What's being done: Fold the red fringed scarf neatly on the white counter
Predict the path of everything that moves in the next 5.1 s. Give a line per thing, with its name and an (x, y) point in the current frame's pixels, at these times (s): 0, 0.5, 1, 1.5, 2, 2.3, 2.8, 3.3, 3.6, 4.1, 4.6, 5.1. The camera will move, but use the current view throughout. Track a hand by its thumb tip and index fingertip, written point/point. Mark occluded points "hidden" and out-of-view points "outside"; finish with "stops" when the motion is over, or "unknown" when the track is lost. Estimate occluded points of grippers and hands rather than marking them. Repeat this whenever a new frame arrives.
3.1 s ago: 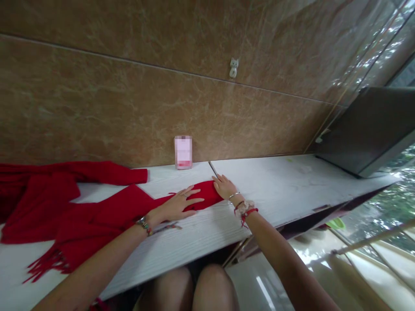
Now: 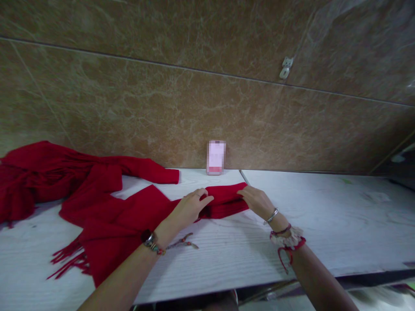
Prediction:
left hand: (196, 203)/(211, 199) (195, 209)/(217, 204) (213, 210)/(218, 199) (218, 230)/(223, 208) (217, 229)/(223, 208) (216, 228)/(223, 208) (216, 227)/(222, 206) (217, 226)/(222, 205) (217, 222)/(221, 202) (214, 219)/(210, 195) stops
right hand: (243, 195)/(234, 195) (251, 197)/(239, 196) (245, 193)/(239, 192) (248, 190)/(240, 182) (231, 196)/(226, 189) (230, 194)/(225, 187) (231, 194)/(226, 187) (233, 193)/(226, 187) (242, 191)/(235, 182) (225, 194)/(219, 187) (233, 188)/(228, 179) (243, 189)/(237, 182)

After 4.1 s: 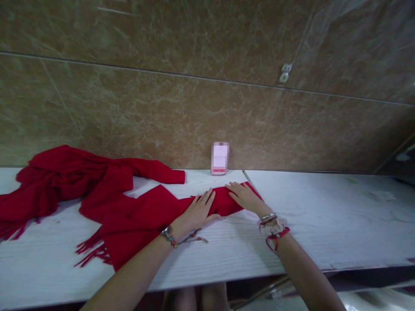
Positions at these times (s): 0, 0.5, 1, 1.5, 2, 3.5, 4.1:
red fringed scarf: (171, 207) (171, 210) (171, 208) (171, 209) (170, 209) (207, 206) (219, 203)
left hand: (220, 217)/(215, 194) (219, 215)/(215, 194) (219, 215)/(215, 194) (219, 215)/(216, 194) (220, 218)/(221, 198) (213, 221)/(213, 200) (211, 218)/(213, 197)
right hand: (230, 194)/(224, 187) (237, 188)/(233, 179) (247, 189)/(241, 183) (232, 194)/(224, 189) (236, 189)/(229, 182) (246, 188)/(239, 183) (241, 195)/(234, 191)

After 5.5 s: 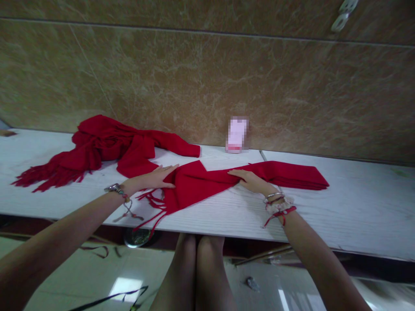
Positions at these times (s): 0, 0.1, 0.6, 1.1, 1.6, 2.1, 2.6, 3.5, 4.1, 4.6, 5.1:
red fringed scarf: (224, 179) (224, 179) (221, 177) (213, 178) (213, 178) (214, 177) (208, 179) stops
left hand: (175, 186)/(180, 166) (174, 184)/(179, 162) (155, 156)/(154, 142) (102, 146)/(108, 145) (138, 173)/(148, 160) (137, 168)/(142, 164) (131, 167)/(136, 161) (82, 190)/(97, 185) (72, 198)/(100, 186) (80, 193)/(107, 175) (83, 183)/(108, 168)
right hand: (240, 181)/(225, 174) (241, 181)/(225, 173) (235, 182)/(229, 177) (235, 185)/(228, 176) (234, 182)/(223, 175) (232, 179)/(222, 175) (225, 181)/(218, 176) (204, 182)/(193, 180) (202, 185)/(193, 182) (201, 184)/(190, 181) (200, 181)/(188, 179)

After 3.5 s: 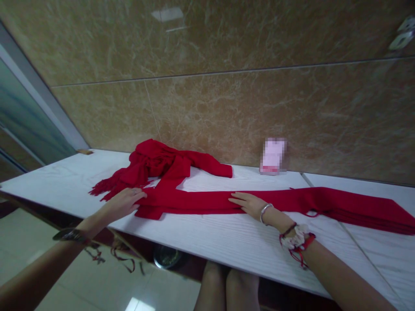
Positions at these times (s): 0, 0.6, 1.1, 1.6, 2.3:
left hand: (135, 203)/(144, 199) (126, 209)/(146, 200) (132, 205)/(152, 190) (134, 196)/(152, 184) (128, 200)/(151, 190)

